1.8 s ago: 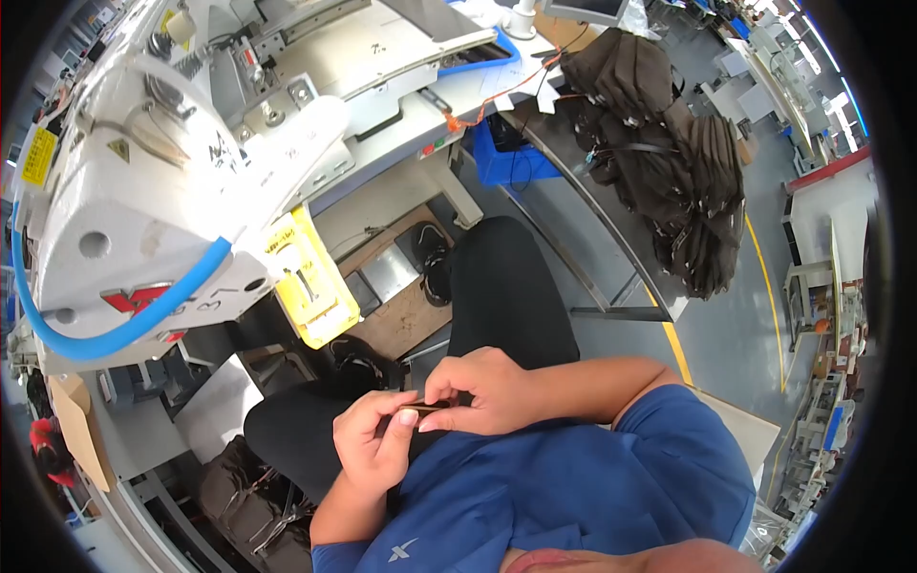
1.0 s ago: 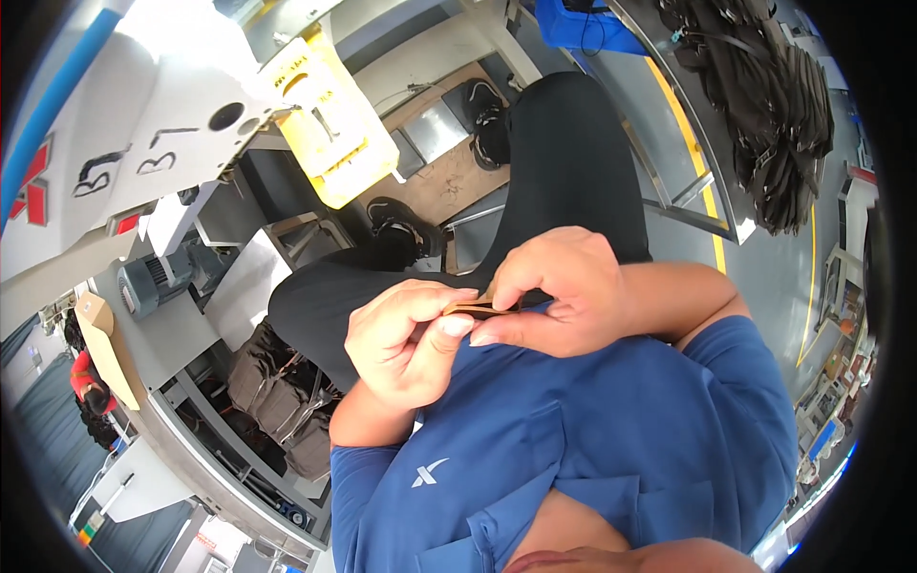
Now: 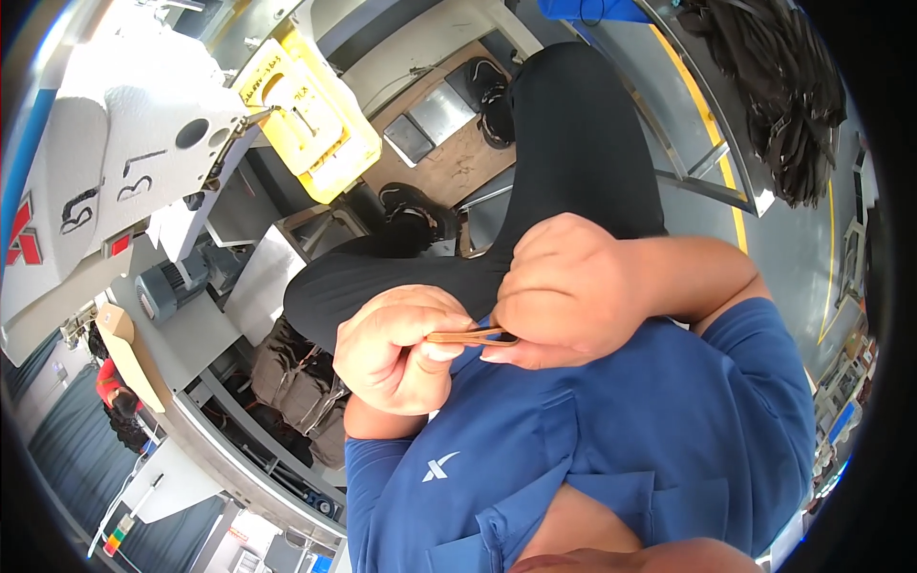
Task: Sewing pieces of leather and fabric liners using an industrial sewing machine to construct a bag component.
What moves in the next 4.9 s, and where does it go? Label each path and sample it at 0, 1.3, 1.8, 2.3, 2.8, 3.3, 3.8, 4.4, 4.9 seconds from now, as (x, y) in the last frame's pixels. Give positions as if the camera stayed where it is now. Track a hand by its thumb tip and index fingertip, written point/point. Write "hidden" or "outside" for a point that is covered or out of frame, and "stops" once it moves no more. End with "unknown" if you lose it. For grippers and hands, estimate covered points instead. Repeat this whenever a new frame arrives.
dark leather strap with orange edges: (473, 338) (475, 299) (507, 302) (518, 241) (488, 234) (435, 189) (417, 100) (454, 117) (479, 129)
left hand: (457, 336)/(454, 315) (468, 340)/(455, 263) (519, 340)/(504, 277) (487, 243)/(495, 232) (463, 243)/(464, 227) (417, 245)/(420, 231) (384, 160)/(305, 115) (340, 177)/(330, 157) (301, 234)/(281, 229)
right hand: (499, 356)/(534, 322) (505, 335)/(536, 321) (524, 317)/(548, 329) (513, 269)/(556, 268) (494, 252)/(490, 224) (430, 190)/(431, 160) (422, 91)/(413, 83) (454, 115)/(451, 111) (478, 134)/(477, 133)

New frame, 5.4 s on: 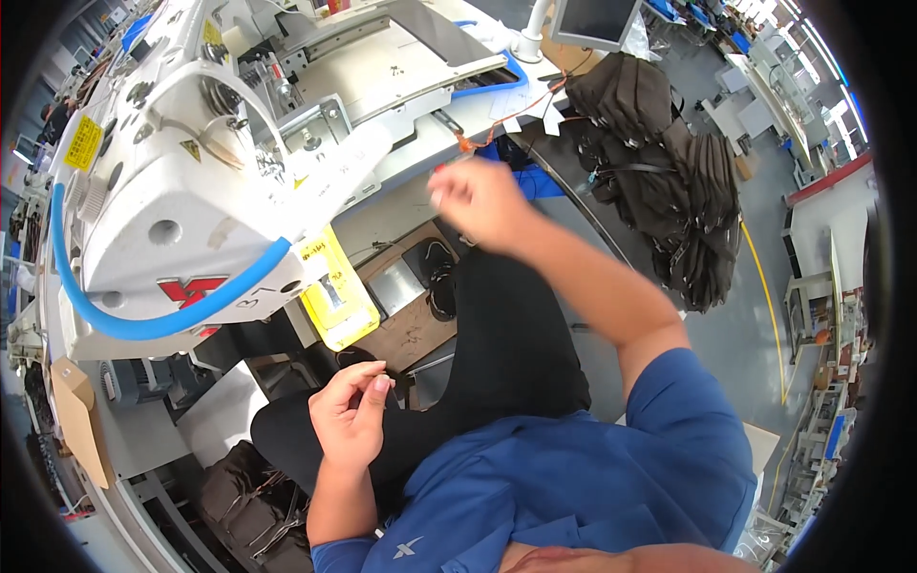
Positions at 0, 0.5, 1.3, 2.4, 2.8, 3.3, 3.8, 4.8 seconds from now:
dark leather strap with orange edges: (400, 384) (399, 376) (417, 371) (433, 395) (434, 395) (440, 396) (443, 373) (328, 290)
left hand: (386, 378)/(379, 365) (402, 390)/(402, 384) (412, 387)/(410, 379) (424, 390)/(429, 384) (424, 392)/(428, 385) (430, 390)/(432, 387) (449, 416)/(439, 390) (367, 341)/(339, 315)
right hand: (442, 199)/(438, 187) (460, 101)/(463, 95) (451, 91)/(450, 83) (437, 367)/(428, 366) (440, 366)/(424, 365) (439, 377)/(430, 366) (440, 341)/(429, 337) (316, 223)/(319, 218)

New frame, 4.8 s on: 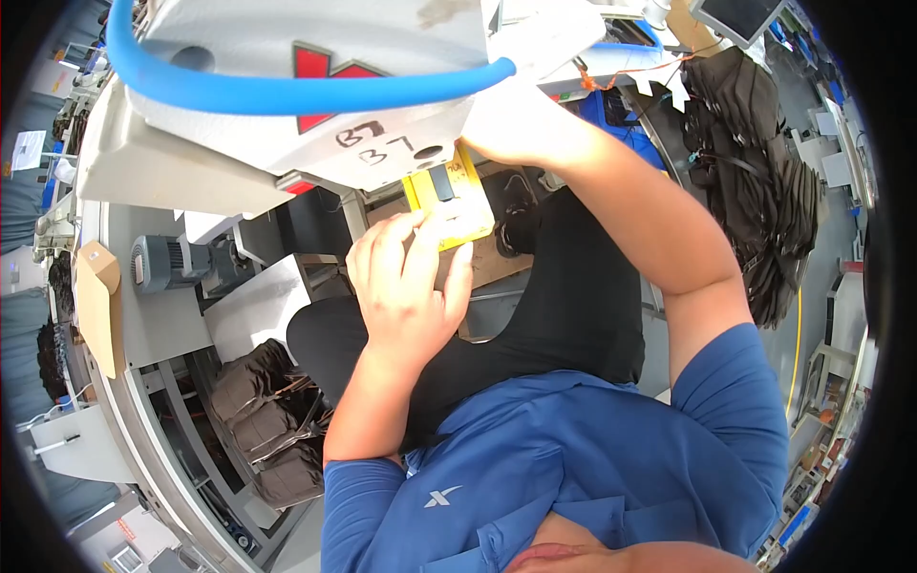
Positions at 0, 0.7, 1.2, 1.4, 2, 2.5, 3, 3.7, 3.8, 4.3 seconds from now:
dark leather strap with orange edges: (441, 182) (446, 183) (437, 176) (437, 175) (429, 144) stops
left hand: (458, 252)/(438, 216) (482, 237)/(435, 181) (453, 244)/(439, 203) (447, 241)/(438, 201) (415, 274)/(368, 226) (397, 283)/(349, 162) (380, 287)/(344, 184) (380, 297)/(325, 188) (388, 288)/(339, 188) (415, 283)/(376, 220)
right hand: (433, 111)/(433, 109) (439, 140)/(441, 129) (422, 146)/(424, 137) (414, 139)/(420, 132) (535, 174)/(538, 180) (520, 189)/(525, 196) (509, 200)/(524, 208) (497, 201)/(500, 207) (499, 200)/(504, 204) (567, 139)/(570, 142)

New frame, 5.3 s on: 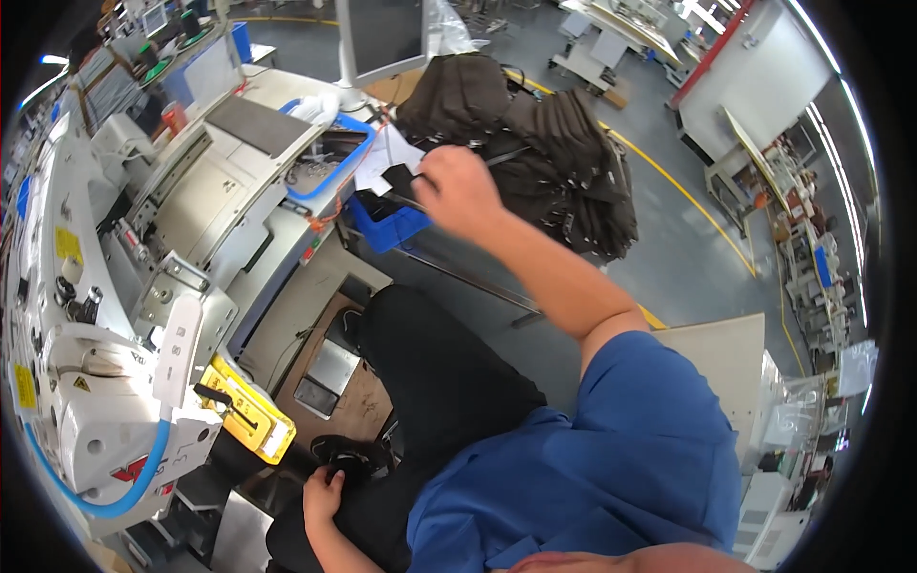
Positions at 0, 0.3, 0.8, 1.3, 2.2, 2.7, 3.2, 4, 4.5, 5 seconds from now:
dark brown zippered pouch with plaid lining: hidden (581, 130) (525, 127) (391, 500) (354, 507) (369, 498) (397, 501) (355, 479) (338, 479) (351, 476)
left hand: (340, 475)/(329, 469) (339, 471)/(329, 466) (361, 465)/(343, 449) (387, 523)/(369, 477) (380, 531)/(305, 500) outside/(326, 518) (384, 528)/(369, 525) (331, 534)/(340, 455) (317, 524)/(322, 457) (353, 523)/(338, 438)
right hand: (421, 183)/(423, 172) (595, 146)/(601, 130) (542, 185)/(546, 177) (411, 471)/(399, 454) (389, 485)/(392, 463) (417, 484)/(413, 462) (384, 483)/(393, 464) (399, 487)/(329, 435) (380, 472)/(365, 450) (366, 475)/(342, 428)

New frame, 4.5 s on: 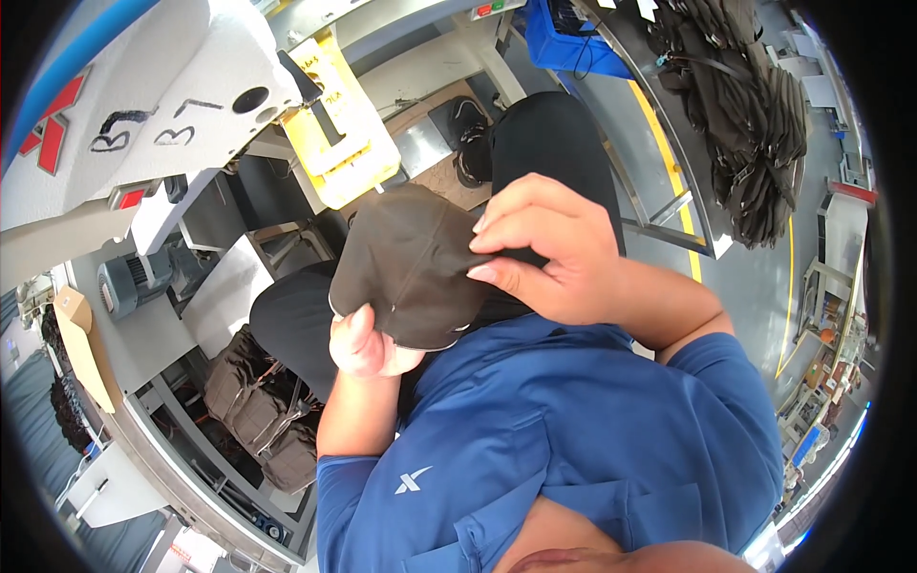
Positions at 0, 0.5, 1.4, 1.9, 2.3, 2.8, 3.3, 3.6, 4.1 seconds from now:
dark brown zippered pouch with plaid lining: (410, 266) (432, 271) (423, 277) (422, 257) (429, 264) (441, 255) (450, 272) (498, 332) (483, 293)
left hand: (342, 317)/(397, 228) (399, 339)/(433, 212) (320, 305)/(404, 227) (342, 302)/(394, 224) (335, 310)/(413, 221) (369, 309)/(422, 220) (379, 277)/(437, 232) (409, 324)/(484, 309) (416, 329)/(402, 322)
right hand: (475, 284)/(479, 246) (458, 280)/(461, 200) (456, 246)/(461, 221) (462, 265)/(486, 239) (463, 258)/(476, 233) (467, 234)/(466, 207) (467, 238)/(477, 215) (467, 323)/(422, 269) (519, 325)/(519, 270)

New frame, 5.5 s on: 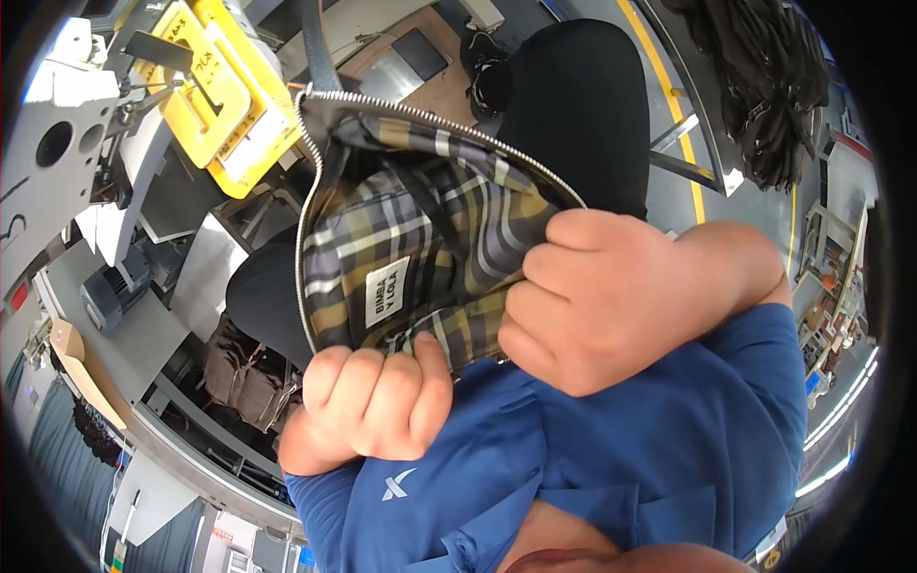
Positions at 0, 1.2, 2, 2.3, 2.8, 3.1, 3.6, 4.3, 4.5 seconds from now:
dark brown zippered pouch with plaid lining: (423, 236) (475, 331) (462, 346) (460, 355) (458, 357) (453, 356) (438, 351) (447, 348) (450, 355)
left hand: (414, 351)/(422, 346) (465, 354)/(445, 345) (427, 338)/(414, 332) (432, 345)/(409, 339) (429, 340)/(409, 334) (426, 336)/(406, 329) (409, 328)/(393, 318) (424, 341)/(409, 324) (437, 348)/(415, 331)
right hand: (551, 328)/(571, 316) (503, 341)/(509, 302) (476, 334)/(496, 286) (485, 340)/(495, 298) (480, 335)/(483, 297) (480, 329)/(493, 291) (454, 333)/(467, 286) (455, 321)/(463, 285) (458, 328)/(467, 298)

